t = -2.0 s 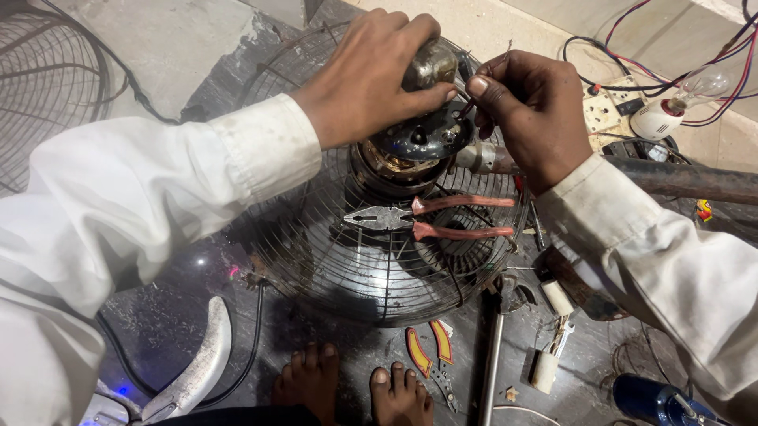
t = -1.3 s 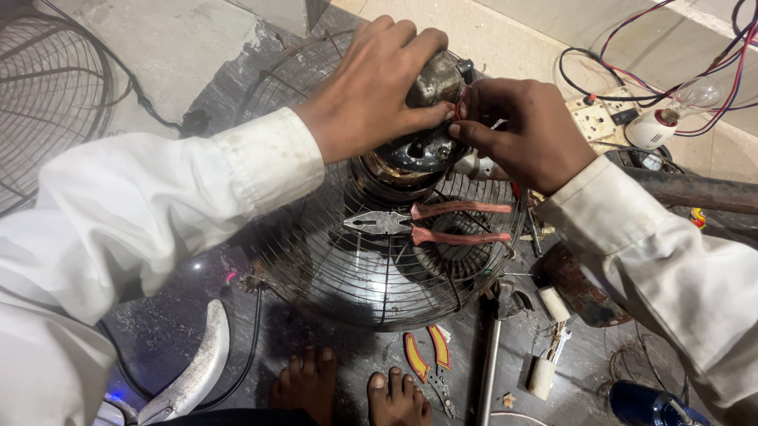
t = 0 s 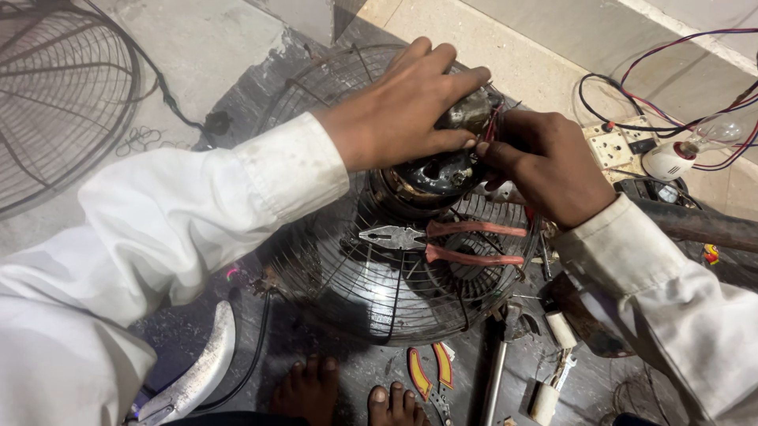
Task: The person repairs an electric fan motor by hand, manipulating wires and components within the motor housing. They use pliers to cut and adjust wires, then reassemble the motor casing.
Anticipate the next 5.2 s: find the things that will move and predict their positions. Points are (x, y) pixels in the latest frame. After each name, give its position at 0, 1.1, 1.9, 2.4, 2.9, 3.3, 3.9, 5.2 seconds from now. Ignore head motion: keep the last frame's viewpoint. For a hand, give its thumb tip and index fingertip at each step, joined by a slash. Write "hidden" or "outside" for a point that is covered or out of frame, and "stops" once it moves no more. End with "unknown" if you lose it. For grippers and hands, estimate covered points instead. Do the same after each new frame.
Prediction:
black motor end cover with metal gearbox: (450, 144) (445, 142) (438, 147) (439, 147) (434, 149) (437, 148) (433, 149) (458, 167)
thin red and black motor wires: (490, 124) (486, 134) hidden hidden hidden hidden (484, 166) (472, 183)
left hand: (468, 143)/(481, 74) (439, 156)/(446, 92) (400, 149)/(408, 105) (409, 176)/(412, 119) (408, 175)/(412, 118) (407, 175)/(405, 113) (408, 177)/(406, 103) (466, 165)/(482, 150)
right hand: (481, 145)/(477, 142) (481, 153)/(478, 139) (452, 154)/(471, 83) (457, 157)/(462, 92) (450, 150)/(439, 98) (453, 157)/(455, 94) (497, 123)/(492, 104) (476, 181)/(468, 175)

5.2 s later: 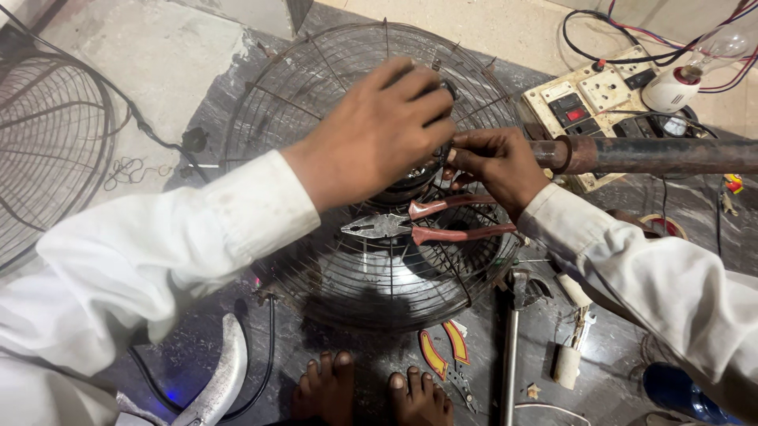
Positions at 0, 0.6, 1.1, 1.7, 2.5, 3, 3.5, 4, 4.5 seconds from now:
thin red and black motor wires: (450, 160) (450, 158) (451, 162) (451, 167) (440, 126) (439, 122) (443, 119) (452, 123) (459, 126)
left hand: (429, 144)/(441, 125) (436, 149)/(426, 139) (424, 149)/(421, 134) (447, 127)/(429, 119) (445, 84)/(437, 86) (436, 64)/(432, 91) (433, 60)/(430, 85) (432, 61)/(431, 81) (439, 71)/(435, 90)
right hand: (454, 157)/(444, 152) (449, 160)/(441, 156) (446, 162)/(447, 160) (450, 160)/(440, 141) (461, 146)/(454, 130) (452, 133)/(440, 129) (454, 128)/(445, 131) (470, 134)/(456, 135) (472, 131)/(462, 132)

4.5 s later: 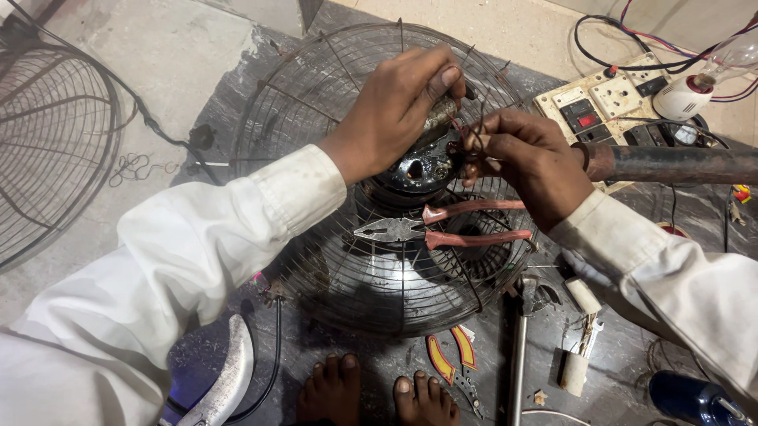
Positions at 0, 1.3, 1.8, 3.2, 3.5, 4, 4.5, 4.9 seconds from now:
thin red and black motor wires: (471, 130) (455, 126) (460, 126) (452, 129) (453, 128) (456, 129) (452, 133) (465, 130)
right hand: (486, 136)/(476, 137) (469, 113)/(456, 123) (500, 117)/(485, 107) (473, 143)/(466, 122) (461, 149)/(460, 142) (470, 153)/(460, 139) (465, 153)/(455, 137) (474, 140)/(466, 133)

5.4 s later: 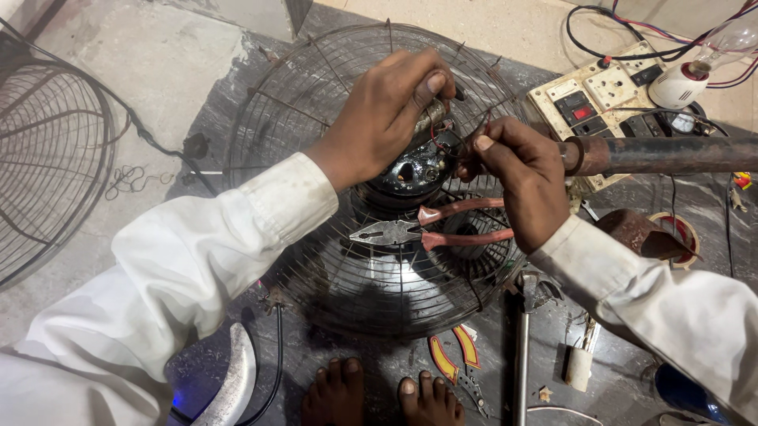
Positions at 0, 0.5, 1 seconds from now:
right hand: (481, 140)/(477, 156) (493, 130)/(483, 142) (487, 125)/(481, 124)

